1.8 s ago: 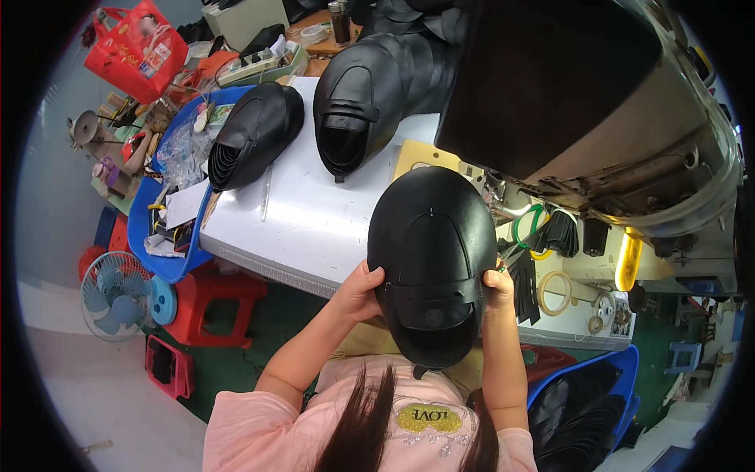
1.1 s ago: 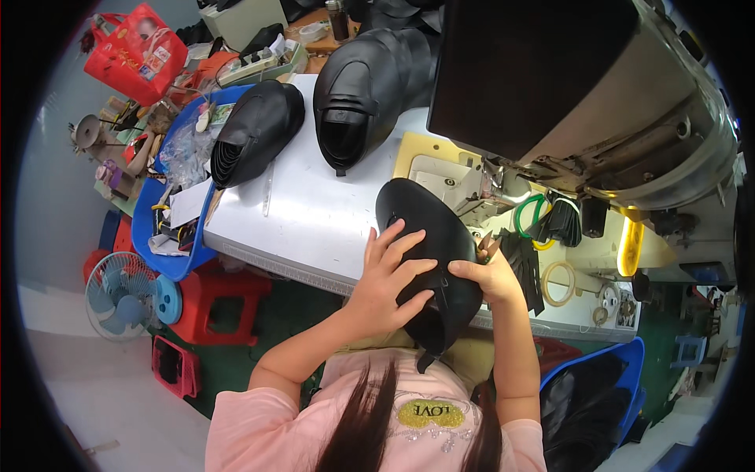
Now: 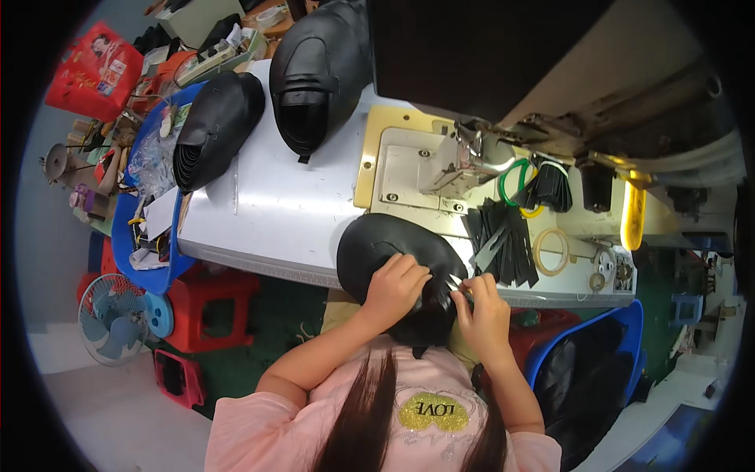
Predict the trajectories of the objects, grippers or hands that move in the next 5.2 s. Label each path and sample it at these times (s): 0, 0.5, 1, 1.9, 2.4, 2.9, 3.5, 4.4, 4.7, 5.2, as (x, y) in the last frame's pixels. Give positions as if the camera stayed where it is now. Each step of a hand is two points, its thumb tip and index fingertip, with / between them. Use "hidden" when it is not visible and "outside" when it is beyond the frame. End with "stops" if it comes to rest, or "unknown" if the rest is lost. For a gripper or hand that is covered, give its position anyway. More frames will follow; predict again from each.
small metal thread snips: (460, 287) (444, 285) (443, 280) (441, 277) (439, 277) (434, 276) (434, 273) (437, 271) (432, 271) (430, 275)
left hand: (426, 276)/(425, 273) (418, 279)/(419, 272) (422, 275)/(424, 270) (422, 270)/(422, 268) (419, 270)/(419, 270) (412, 267)/(410, 267) (415, 269)/(414, 267) (413, 263)/(410, 264) (414, 264)/(411, 265) (404, 263)/(401, 266)
right hand: (457, 294)/(468, 289) (446, 295)/(457, 286) (445, 289)/(458, 291) (443, 283)/(456, 284) (441, 285)/(454, 286) (436, 284)/(450, 284) (436, 280)/(451, 281) (439, 284)/(451, 276) (437, 282)/(449, 281) (431, 283)/(445, 281)

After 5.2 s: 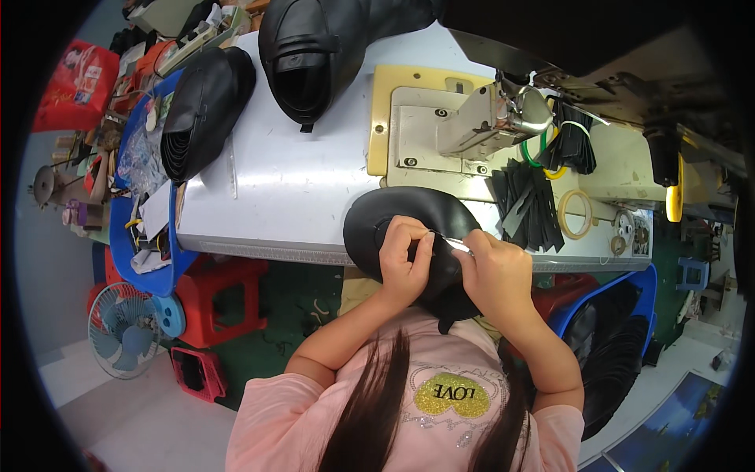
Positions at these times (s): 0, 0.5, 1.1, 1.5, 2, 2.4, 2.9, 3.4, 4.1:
black leather shoe upper: (413, 242) (410, 241) (420, 245) (426, 235) (441, 235) (439, 234) (447, 232) (433, 224) (430, 221)
small metal thread snips: (459, 245) (449, 239) (471, 200) (500, 212) (520, 225) (521, 225) (524, 227) (504, 235) (518, 241)
left hand: (430, 233)/(426, 237) (435, 237)/(432, 240) (423, 242)/(422, 246) (429, 252)/(423, 250) (436, 272)/(445, 267) (439, 279)/(451, 273) (442, 281)/(462, 268) (440, 279)/(457, 262) (430, 275)/(450, 261)
right hand: (460, 254)/(476, 252) (457, 252)/(469, 254) (446, 227)/(457, 206) (469, 235)/(464, 232) (479, 259)/(471, 228) (478, 257)/(473, 229) (478, 256)/(476, 214) (471, 248)/(477, 241) (491, 237)/(496, 225)

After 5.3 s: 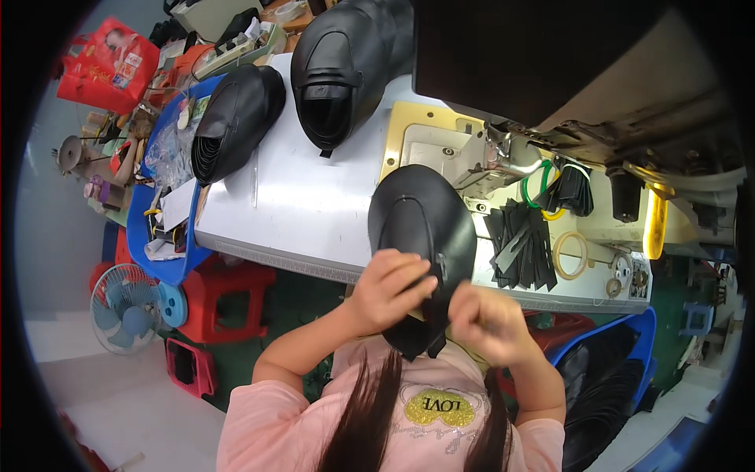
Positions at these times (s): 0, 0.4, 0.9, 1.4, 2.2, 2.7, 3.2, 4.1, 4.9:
black leather shoe upper: (422, 250) (439, 257) (443, 260) (460, 251) (455, 232) (451, 211) (492, 198) (492, 199) (494, 192)
small metal thread snips: hidden (509, 256) (512, 256) (530, 260) (528, 246) (516, 209) (558, 197) (545, 186) hidden
left hand: (421, 294)/(431, 286) (420, 298)/(437, 290) (430, 299)/(445, 293) (404, 279)/(389, 227) (410, 290)/(417, 270) (439, 256)/(450, 248) (469, 202)/(484, 187) (468, 182)/(479, 171) (460, 153)/(465, 150)
right hand: (456, 324)/(464, 322) (470, 280)/(467, 250) (463, 284)/(462, 248) (483, 293)/(480, 245) (474, 276)/(477, 223) (466, 234)/(464, 194) (514, 210)/(521, 198) (515, 186)/(516, 185) (690, 271)/(694, 266)

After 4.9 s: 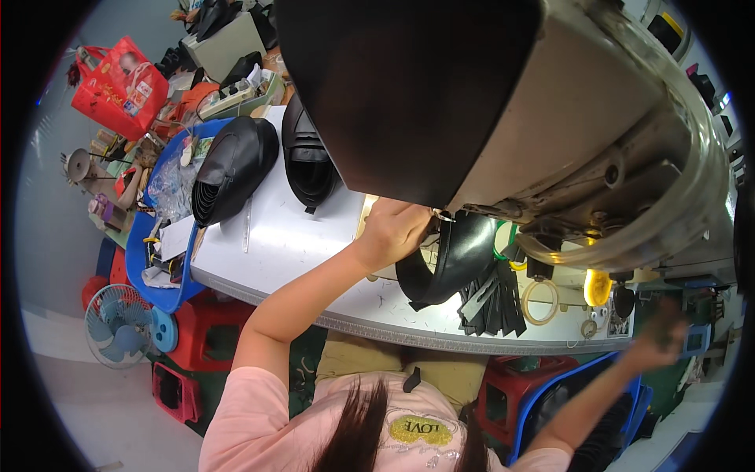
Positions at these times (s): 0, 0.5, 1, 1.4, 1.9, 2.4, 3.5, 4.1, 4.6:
black leather shoe upper: (455, 248) (456, 250) (454, 249) (453, 251) (458, 253) (456, 248) (361, 301) (314, 256) (308, 170)
small metal thread snips: hidden hidden hidden hidden hidden hidden (418, 284) (446, 271) (456, 288)
left hand: (426, 213)/(428, 210) (433, 214)/(439, 211) (434, 210)/(440, 207) (433, 223)/(435, 217) (438, 229)/(445, 223) (437, 229)/(440, 222) (364, 274)/(374, 263) (298, 228)/(303, 206) (347, 236)/(322, 197)
right hand: (662, 304)/(666, 299) (691, 293)/(695, 287) (681, 306)/(684, 297) (621, 315)/(619, 303) unknown

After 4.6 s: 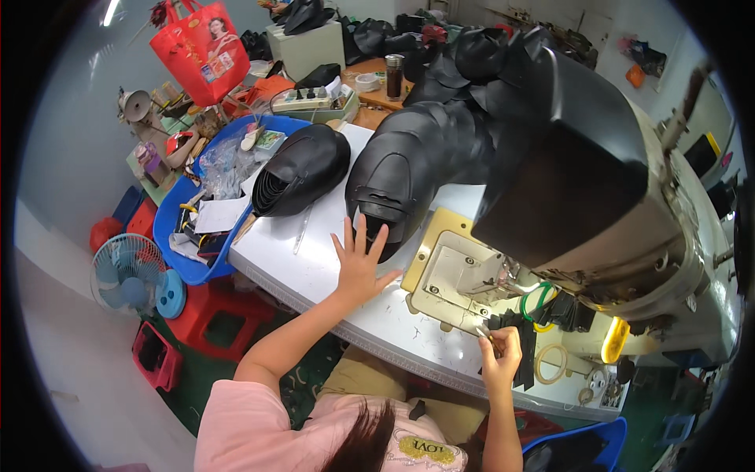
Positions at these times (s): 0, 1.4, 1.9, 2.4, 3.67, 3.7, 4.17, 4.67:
black leather shoe upper: (300, 169) (262, 184) (384, 294) (441, 311) (454, 319) (453, 317) (454, 310) (469, 316)
small metal thread snips: (485, 335) (528, 357) (526, 379) hidden (514, 324) (512, 322) (512, 317) (528, 316)
black leather strap: hidden hidden (517, 365) (543, 378) (530, 334) (529, 332) (535, 345) (435, 321)
left hand: (397, 266)/(387, 225) (224, 196)/(241, 187) (345, 272)/(364, 265) (437, 317)/(435, 327) (458, 336)/(459, 329) (458, 335)/(458, 327) (459, 318)/(459, 308) (484, 297)/(486, 289)
right hand: (480, 338)/(492, 338) (524, 356)/(531, 358) (516, 374)/(526, 377) (552, 378)/(552, 373) (476, 345)/(479, 324) (473, 343)/(478, 321) (469, 326)/(476, 298) (496, 310)/(503, 301)

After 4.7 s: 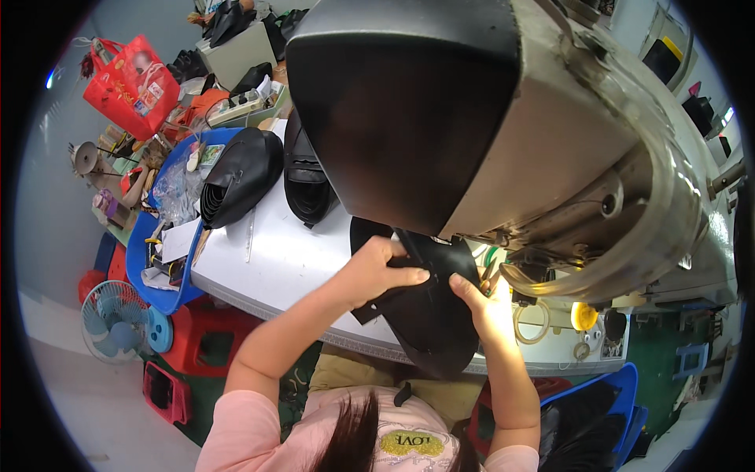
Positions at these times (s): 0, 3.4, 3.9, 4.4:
small metal thread snips: (491, 281) (609, 357) (628, 353) hidden
black leather strap: (383, 304) hidden hidden (399, 250)
right hand: (452, 280)/(460, 269) (613, 338)/(609, 327) (631, 333)/(631, 324) (731, 292)/(729, 294)

